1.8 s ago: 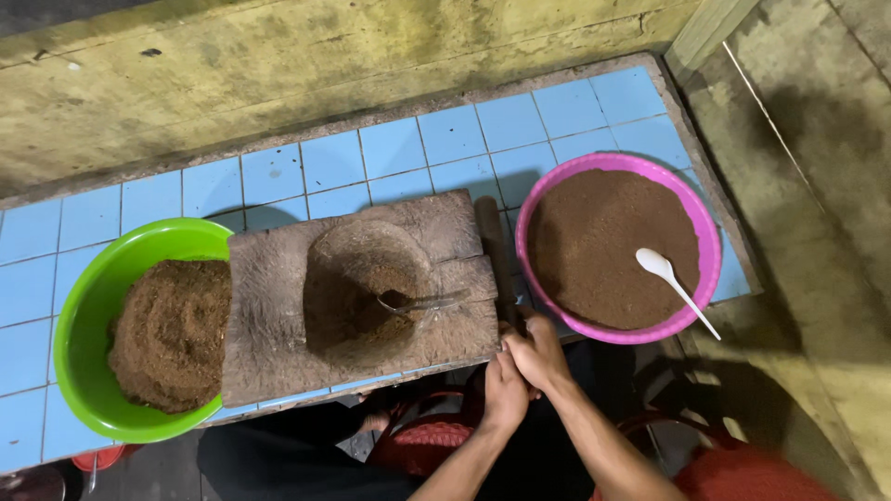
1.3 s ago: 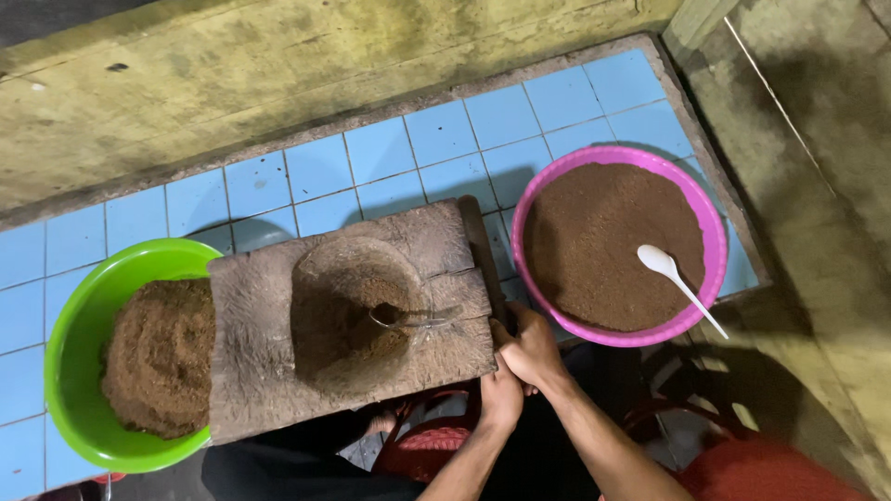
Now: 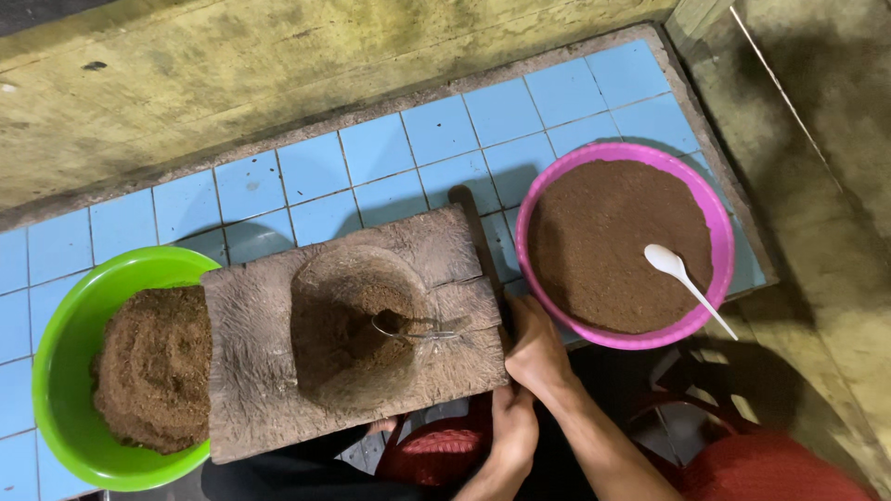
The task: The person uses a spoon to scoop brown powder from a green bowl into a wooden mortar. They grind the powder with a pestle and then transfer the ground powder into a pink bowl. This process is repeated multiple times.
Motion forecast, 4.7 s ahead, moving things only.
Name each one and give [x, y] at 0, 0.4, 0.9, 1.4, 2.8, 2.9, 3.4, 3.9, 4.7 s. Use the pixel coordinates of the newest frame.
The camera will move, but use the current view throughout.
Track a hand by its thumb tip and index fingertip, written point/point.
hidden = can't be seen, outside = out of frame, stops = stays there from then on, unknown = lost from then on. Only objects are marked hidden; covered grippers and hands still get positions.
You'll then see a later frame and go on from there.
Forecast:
dark wooden pestle: [484, 264] [484, 259] [412, 216] stops
metal spoon: [414, 327] [414, 327] [414, 327] [414, 327] [397, 316] [395, 311] [398, 272] [401, 294] [408, 290]
left hand: [529, 381]/[531, 362] [543, 378]/[521, 354] [584, 357]/[565, 349] [595, 340]/[589, 343] [242, 333]/[174, 283] [230, 331]/[169, 281] [221, 269]/[225, 247] [233, 300]/[216, 276] [240, 311]/[223, 288]
right hand: [491, 328]/[494, 310] [498, 332]/[500, 308] [692, 294]/[710, 276] [690, 291]/[693, 277] [438, 332]/[419, 312] [435, 328]/[415, 309] [442, 284]/[415, 276] [446, 313]/[420, 303] [440, 307]/[425, 302]

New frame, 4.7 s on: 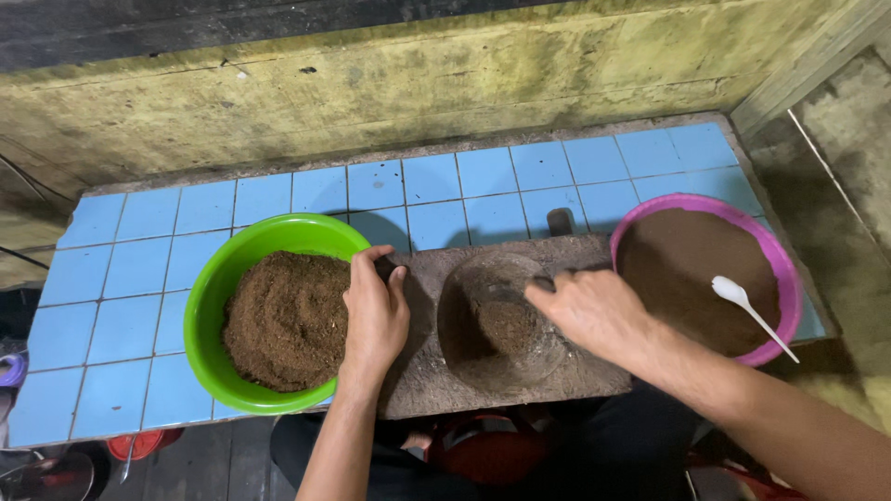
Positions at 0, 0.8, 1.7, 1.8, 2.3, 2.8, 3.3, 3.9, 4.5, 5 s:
metal spoon: [523, 285] [534, 325] [541, 308] [543, 318] [532, 327] [534, 299] [534, 326] [531, 312] [542, 305] [532, 320]
right hand: [557, 300]/[539, 297] [571, 338]/[566, 335] [557, 319]/[566, 326] [553, 334]/[562, 332] [552, 332]/[548, 328] [549, 316]/[546, 307] [552, 330]/[544, 326] [554, 324]/[544, 320] [564, 322]/[559, 315] [557, 327]/[548, 325]

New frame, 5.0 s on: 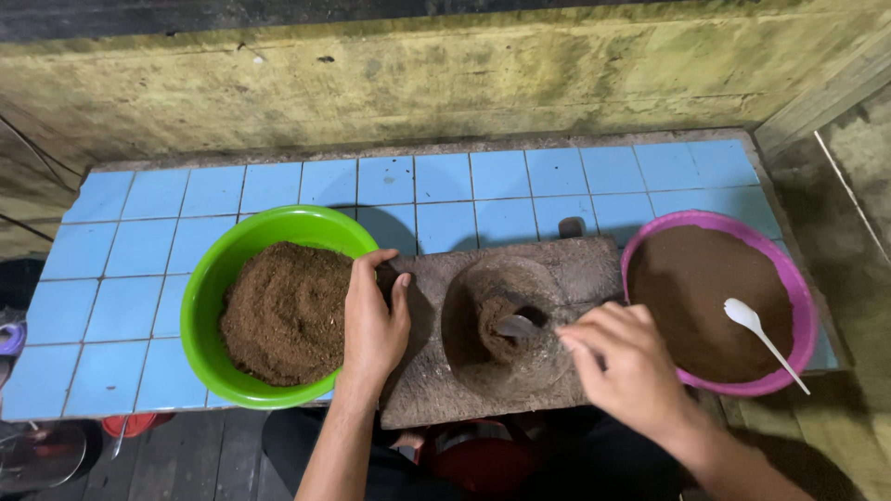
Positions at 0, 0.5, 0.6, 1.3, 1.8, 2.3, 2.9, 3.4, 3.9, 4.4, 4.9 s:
metal spoon: [540, 330] [540, 319] [529, 330] [537, 325] [532, 334] [527, 340] [529, 338] [532, 354] [536, 347] [510, 361] [505, 351]
right hand: [567, 340]/[557, 337] [560, 329]/[557, 325] [543, 345]/[540, 337] [556, 339]/[552, 334] [548, 348]/[546, 341] [540, 350]/[543, 349] [543, 355]/[542, 351] [551, 370]/[550, 364] [558, 363]/[553, 357] [527, 393]/[527, 384] [513, 391]/[516, 375]

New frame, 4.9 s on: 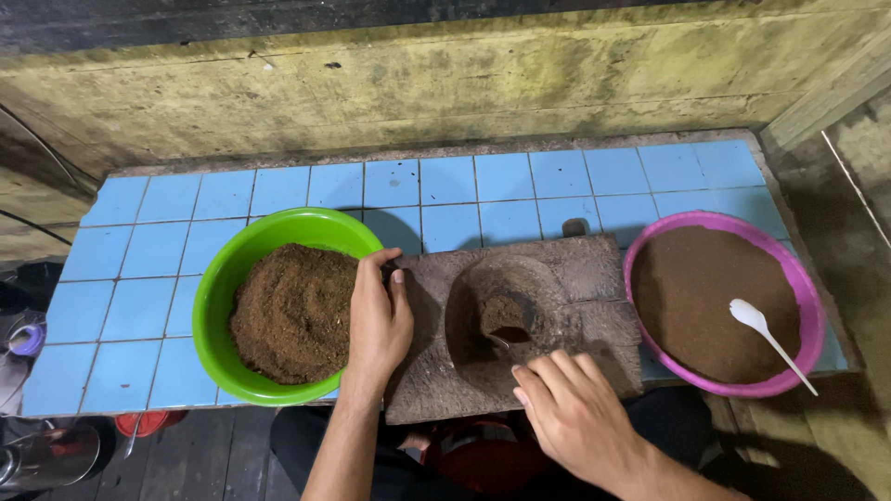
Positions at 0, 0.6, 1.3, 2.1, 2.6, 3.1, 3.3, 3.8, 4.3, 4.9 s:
metal spoon: [508, 349] [496, 327] [498, 333] [511, 294] [502, 286] [497, 287] [508, 287] [526, 314] [523, 299] [537, 297]
right hand: [516, 389]/[519, 374] [507, 365]/[504, 348] [510, 366]/[507, 353] [534, 307]/[526, 309] [521, 296]/[518, 300] [522, 293]/[511, 299] [528, 296]/[519, 300] [551, 324]/[549, 329] [548, 314]/[541, 321] [554, 307]/[556, 311]

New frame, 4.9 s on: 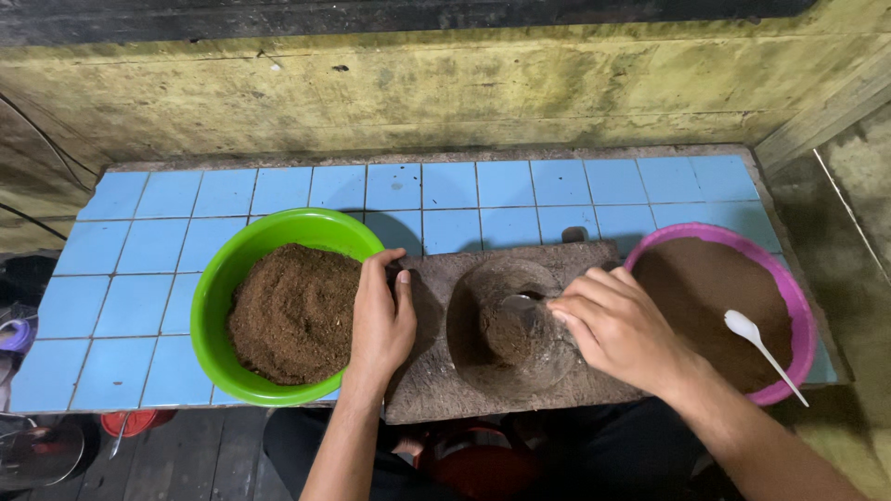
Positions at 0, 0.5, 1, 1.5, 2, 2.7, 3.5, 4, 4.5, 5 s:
metal spoon: [539, 302] [538, 325] [529, 308] [529, 310] [519, 330] [520, 311] [536, 325] [542, 339] [543, 338] [560, 327]
right hand: [556, 312]/[557, 317] [565, 340]/[559, 333] [551, 316]/[549, 317] [553, 313]/[552, 316] [540, 330]/[536, 333] [539, 337]/[530, 324] [559, 327]/[550, 321] [572, 334]/[561, 338] [567, 338]/[562, 343] [592, 328]/[588, 334]

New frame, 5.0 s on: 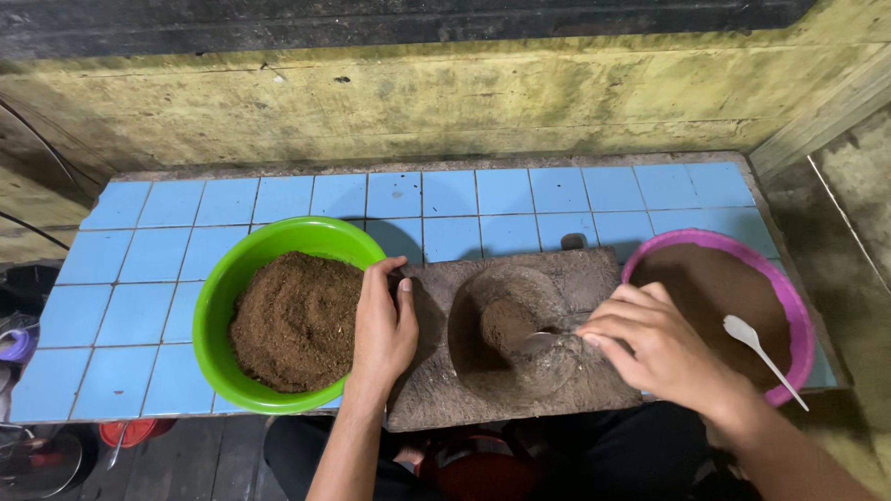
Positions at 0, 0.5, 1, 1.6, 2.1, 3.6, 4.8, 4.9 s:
metal spoon: [560, 334] [567, 321] [534, 349] [520, 325] [524, 341] [530, 317] [537, 327] [531, 332]
right hand: [591, 335]/[588, 340] [585, 343]/[589, 340] [554, 360]/[554, 358] [542, 349]/[532, 339] [536, 365]/[536, 360] [552, 333]/[552, 335] [580, 358]/[569, 344] [574, 361]/[562, 350]

